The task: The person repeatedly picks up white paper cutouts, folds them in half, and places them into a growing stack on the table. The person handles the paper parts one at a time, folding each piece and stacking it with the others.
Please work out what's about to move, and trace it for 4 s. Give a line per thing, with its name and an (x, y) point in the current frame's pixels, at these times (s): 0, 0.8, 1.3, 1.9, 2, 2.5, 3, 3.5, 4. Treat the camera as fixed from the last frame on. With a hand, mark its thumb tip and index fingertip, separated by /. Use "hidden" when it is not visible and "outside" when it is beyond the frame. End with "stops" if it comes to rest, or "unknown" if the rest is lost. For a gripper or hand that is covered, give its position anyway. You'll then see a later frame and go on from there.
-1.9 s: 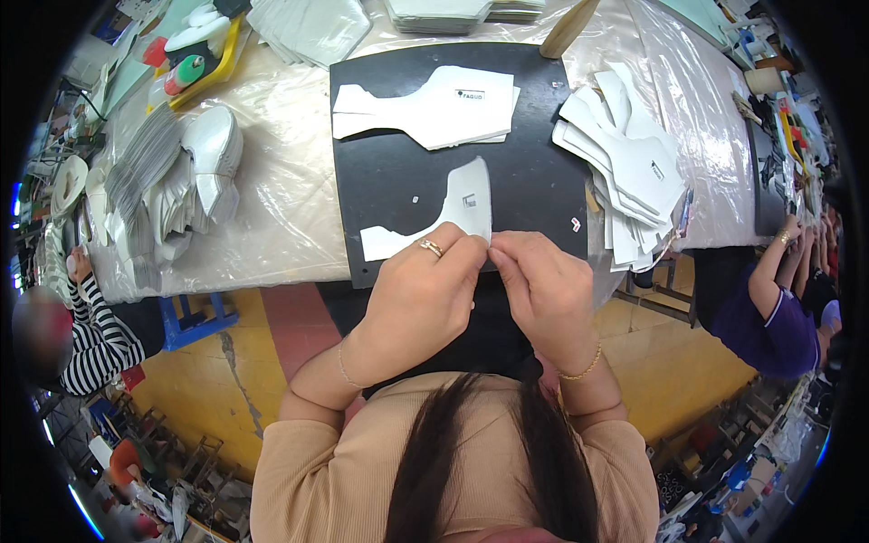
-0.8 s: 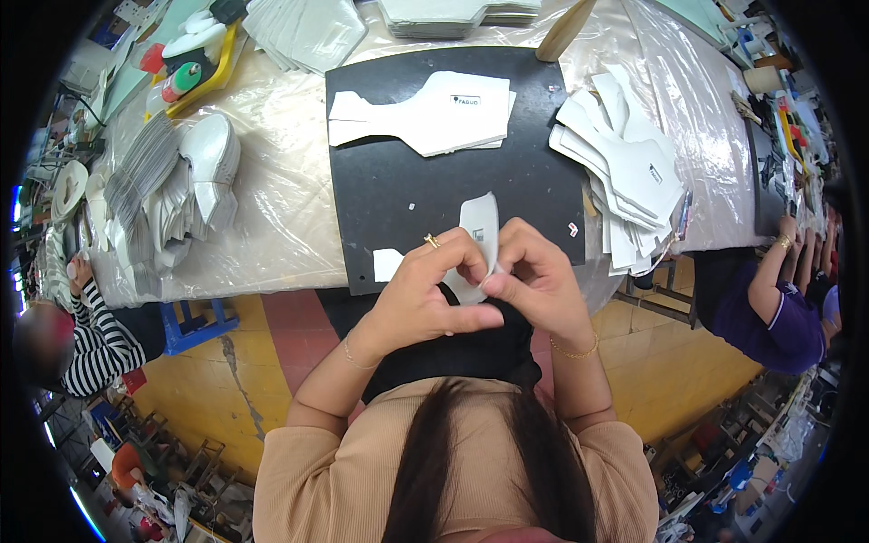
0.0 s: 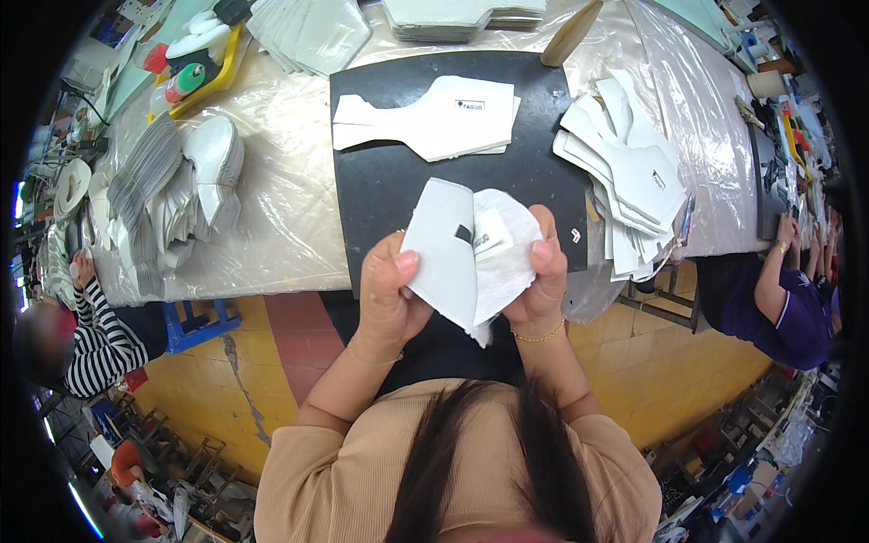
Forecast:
white shoe-panel cutout with logo: (468, 261) (368, 280) (451, 227) (451, 242) stops
left hand: (411, 256)/(404, 281) (353, 326)/(322, 357) (488, 266)/(464, 273) (461, 301)/(451, 253) (462, 305)/(449, 254) (466, 310)/(451, 249) (461, 306)/(459, 248) (460, 303)/(468, 246) (457, 302)/(466, 251)
right hand: (526, 246)/(531, 251) (444, 241)/(465, 251) (516, 215)/(517, 202) (494, 224)/(510, 230) (495, 227)/(511, 231) (495, 230)/(511, 233) (493, 230)/(505, 232) (493, 231)/(508, 230) (461, 270)/(466, 215)

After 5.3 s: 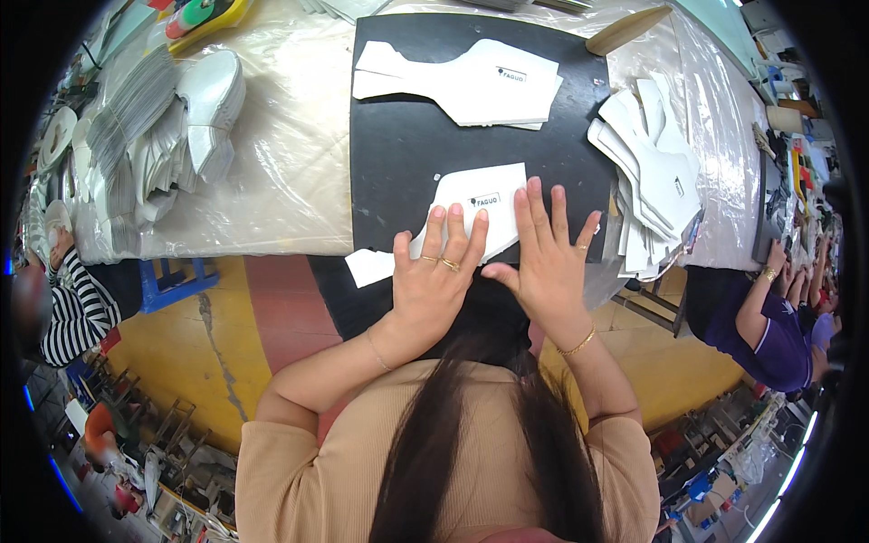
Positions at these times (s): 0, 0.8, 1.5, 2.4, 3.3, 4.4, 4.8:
white shoe-panel cutout with logo: (468, 213) (474, 222) (482, 75) (496, 84) stops
white shoe-panel cutout with logo: (665, 181) (665, 181) (583, 230) (464, 180) (463, 200) (493, 221) (471, 229)
left hand: (460, 267)/(483, 217) (456, 233)/(472, 163) (466, 130)/(460, 46) (490, 275)/(491, 212) (477, 250)/(489, 242) (510, 266)/(499, 260) (505, 329)/(464, 292)
right hand: (479, 271)/(521, 191) (507, 243)/(538, 202) (662, 244)/(675, 215) (502, 251)/(506, 207) (497, 254)/(509, 242) (504, 274)/(521, 260) (484, 296)/(499, 284)

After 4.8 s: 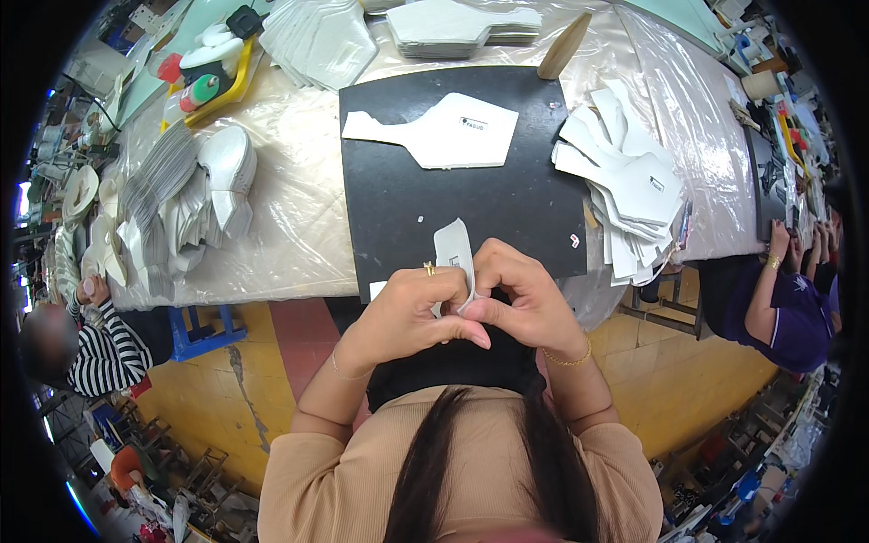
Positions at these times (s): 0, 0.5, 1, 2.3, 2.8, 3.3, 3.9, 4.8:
white shoe-panel cutout with logo: (456, 261) (462, 263) (456, 245) (529, 230) (457, 247) (449, 258) (442, 265) (456, 263)
left hand: (487, 342)/(448, 313) (449, 267)/(439, 285) (375, 233)/(381, 248) (479, 257)/(471, 244) (423, 265)/(416, 244) (460, 205)/(425, 179) (446, 233)/(436, 189) (446, 313)/(451, 270)
right hand: (460, 313)/(476, 302) (480, 267)/(489, 276) (523, 232)/(527, 237) (559, 221)/(576, 204) (486, 225)/(502, 225) (482, 244)/(490, 237) (445, 305)/(451, 306) (482, 244)/(497, 235)

